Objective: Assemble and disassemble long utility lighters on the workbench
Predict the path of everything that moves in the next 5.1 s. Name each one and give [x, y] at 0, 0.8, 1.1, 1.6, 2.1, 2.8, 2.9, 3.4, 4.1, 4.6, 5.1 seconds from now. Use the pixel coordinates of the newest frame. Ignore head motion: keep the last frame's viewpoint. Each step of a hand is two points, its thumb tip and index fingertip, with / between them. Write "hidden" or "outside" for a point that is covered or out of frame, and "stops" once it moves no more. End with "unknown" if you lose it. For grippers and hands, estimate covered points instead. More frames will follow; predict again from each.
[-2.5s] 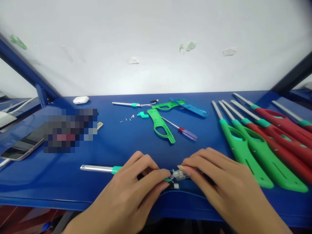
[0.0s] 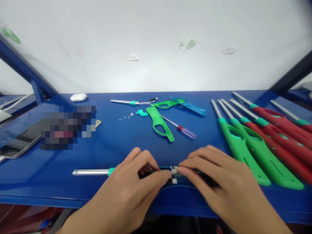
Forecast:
left hand: [158, 175]/[168, 183] [154, 174]/[172, 178] [150, 177]/[170, 180] [157, 176]/[170, 178] [162, 176]/[172, 174] [149, 183]/[168, 184] [141, 182]/[167, 185] [157, 176]/[164, 179] [161, 167]/[162, 177] [157, 178]/[166, 183] [153, 187]/[167, 181]
right hand: [182, 167]/[182, 172] [182, 167]/[180, 172] [182, 167]/[180, 172] [180, 167]/[178, 169] [180, 167]/[180, 172] [180, 169]/[178, 169] [179, 175]/[176, 164] [180, 184]/[174, 173] [183, 182]/[176, 174] [185, 184]/[178, 172] [183, 183]/[179, 171]

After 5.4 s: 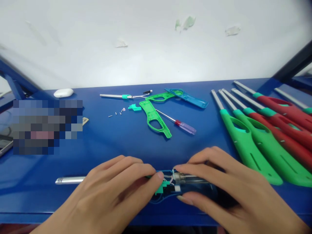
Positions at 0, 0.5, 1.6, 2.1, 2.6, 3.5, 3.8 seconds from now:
blue utility lighter with metal nozzle: [161, 186] [162, 184] [162, 186] [160, 184] [160, 181] [151, 185] [150, 183]
left hand: [142, 198]/[164, 183] [144, 189]/[163, 184] [148, 185]/[162, 183] [149, 180]/[162, 181] [149, 185]/[166, 178] [142, 187]/[155, 169] [140, 192]/[152, 172]
right hand: [184, 189]/[178, 175] [182, 189]/[177, 174] [181, 189]/[175, 173] [182, 190]/[172, 169] [178, 185]/[172, 162] [195, 174]/[185, 157] [194, 119]/[186, 106]

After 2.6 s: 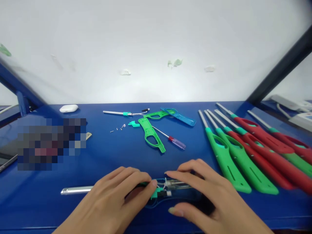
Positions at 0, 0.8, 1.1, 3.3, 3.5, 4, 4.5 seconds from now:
blue utility lighter with metal nozzle: [156, 192] [148, 195] [148, 194] [138, 197] [139, 197] [138, 197] [147, 188]
blue lighter casing half: [181, 118] [181, 118] [181, 118] [164, 190] [165, 190] [163, 192] [160, 183]
left hand: [147, 193]/[161, 189] [141, 197]/[152, 181] [139, 201]/[149, 184] [118, 193]/[131, 188] [118, 192]/[131, 189] [118, 188]/[129, 187] [117, 189]/[140, 177]
right hand: [172, 198]/[166, 175] [185, 185]/[176, 170] [184, 137]/[178, 125] [181, 198]/[170, 175] [178, 199]/[169, 175] [173, 195]/[170, 177] [174, 198]/[168, 185]

